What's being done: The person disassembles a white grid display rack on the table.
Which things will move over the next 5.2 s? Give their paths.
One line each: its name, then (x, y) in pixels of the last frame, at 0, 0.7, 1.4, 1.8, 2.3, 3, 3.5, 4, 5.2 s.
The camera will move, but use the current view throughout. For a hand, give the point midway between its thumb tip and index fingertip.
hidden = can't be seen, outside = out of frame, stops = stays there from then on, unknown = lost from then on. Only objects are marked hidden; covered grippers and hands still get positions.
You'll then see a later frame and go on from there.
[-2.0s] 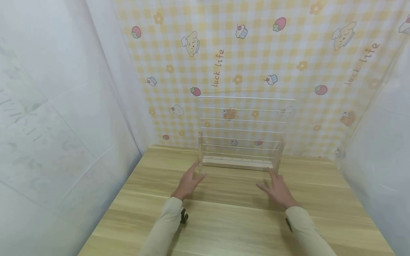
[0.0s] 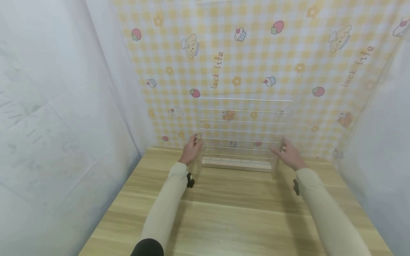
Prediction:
white wire grid panel: (241, 131) (241, 131) (233, 137) (231, 138) (228, 141) stops
wooden rack stand: (236, 164) (237, 164) (232, 169) (231, 171) (229, 174) (227, 175) stops
left hand: (197, 137) (199, 135) (194, 148) (194, 151) (192, 163) (193, 166) stops
right hand: (276, 142) (276, 146) (271, 147) (268, 145) (261, 144) (246, 137) (234, 134) stops

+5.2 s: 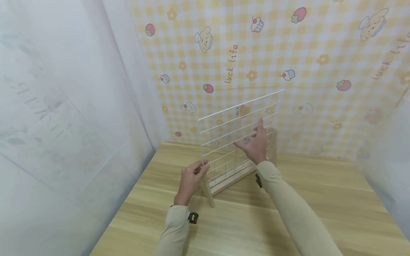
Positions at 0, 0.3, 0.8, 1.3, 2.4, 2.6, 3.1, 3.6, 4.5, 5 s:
white wire grid panel: (242, 139) (241, 139) (241, 130) (242, 122) (254, 104) (262, 109) (285, 129) (292, 147) (297, 173) (299, 184)
left hand: (206, 165) (207, 166) (210, 165) (210, 166) (209, 165) (209, 165) (209, 166) (209, 169) (210, 177) (211, 183)
right hand: (246, 130) (245, 131) (249, 119) (250, 109) (266, 89) (272, 94) (291, 116) (295, 133) (295, 157) (292, 167)

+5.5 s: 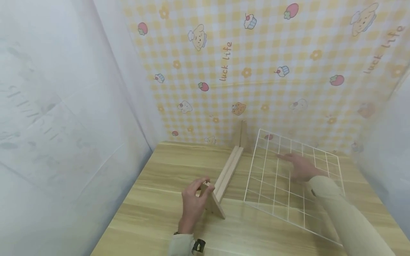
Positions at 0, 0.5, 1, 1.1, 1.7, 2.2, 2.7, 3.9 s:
left hand: (210, 185) (213, 188) (218, 189) (218, 190) (223, 189) (226, 189) (228, 189) (228, 185)
right hand: (286, 166) (280, 168) (278, 172) (277, 172) (275, 174) stops

